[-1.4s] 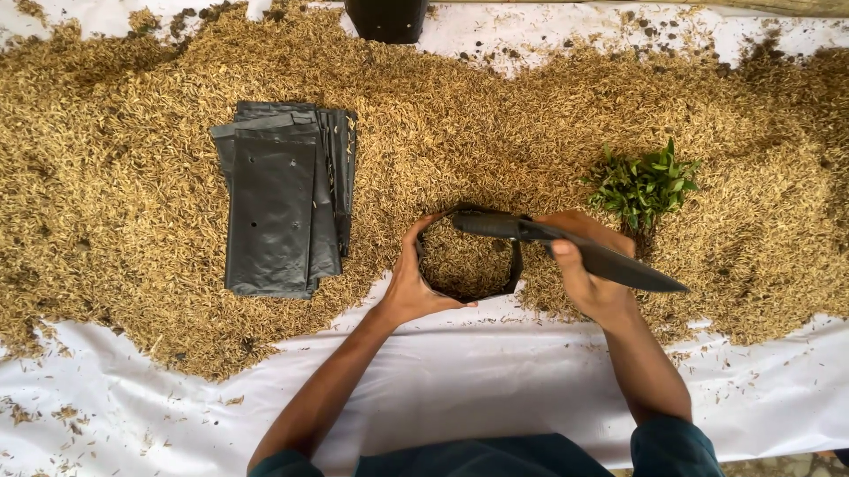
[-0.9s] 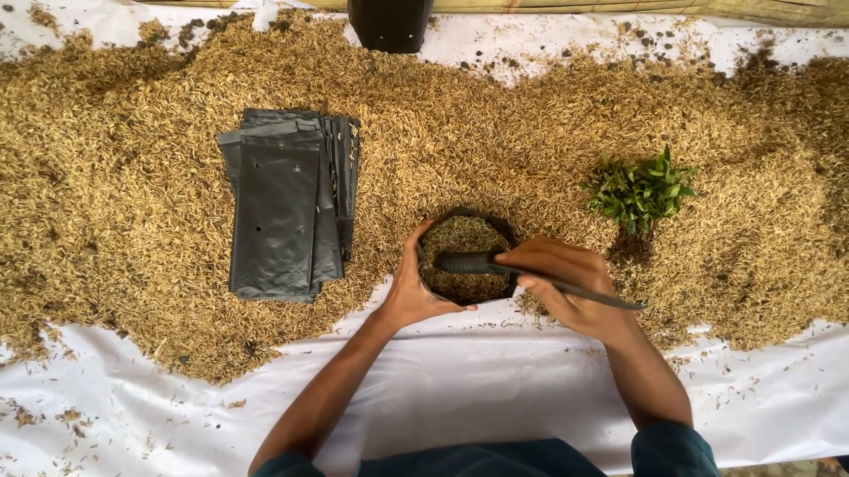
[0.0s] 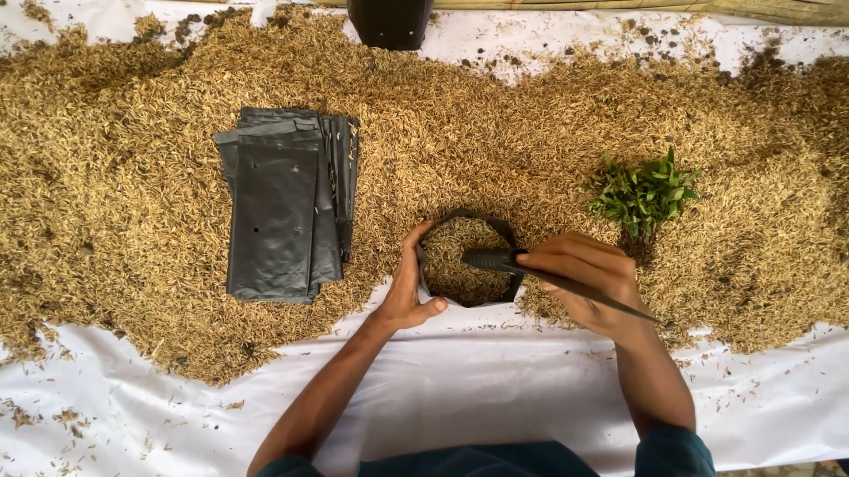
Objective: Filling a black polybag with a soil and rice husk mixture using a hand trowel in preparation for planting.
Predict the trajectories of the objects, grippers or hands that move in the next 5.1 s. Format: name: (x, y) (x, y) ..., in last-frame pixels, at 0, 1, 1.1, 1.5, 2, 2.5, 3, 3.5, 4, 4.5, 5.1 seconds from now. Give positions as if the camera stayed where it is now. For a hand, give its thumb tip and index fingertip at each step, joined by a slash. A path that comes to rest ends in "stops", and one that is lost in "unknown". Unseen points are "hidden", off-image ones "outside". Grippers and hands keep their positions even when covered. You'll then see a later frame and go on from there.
black hand trowel: (557, 278) (562, 278) (564, 280) (538, 276) (553, 267) (577, 252) (585, 272) (567, 319) (544, 335) (516, 329) (538, 302)
left hand: (449, 302)/(428, 222) (466, 323)/(429, 225) (470, 322)/(430, 225) (470, 309)/(429, 221) (470, 308)/(427, 223) (469, 309)/(428, 224) (468, 309)/(427, 226) (469, 315)/(429, 227) (473, 313)/(431, 223) stops
right hand: (541, 277)/(521, 265) (550, 275)/(524, 267) (552, 279)/(526, 268) (531, 278)/(510, 266) (542, 265)/(523, 256) (563, 242)/(547, 244) (562, 257)/(553, 259) (539, 305)/(531, 301) (511, 322)/(504, 312) (486, 307)/(482, 304) (499, 292)/(490, 280)

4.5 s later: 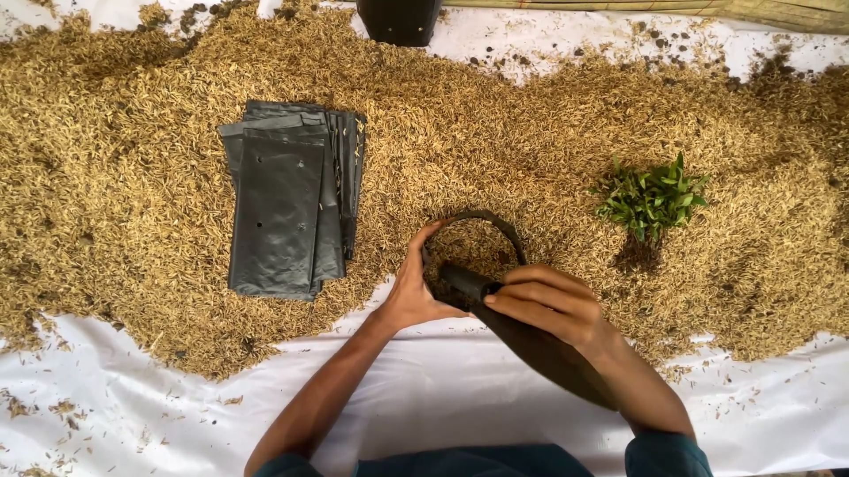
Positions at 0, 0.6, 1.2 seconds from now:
black hand trowel: (524, 334) (547, 307) (625, 97)
right hand: (494, 311)/(490, 308) (507, 296)/(498, 284) (636, 105)/(626, 92)

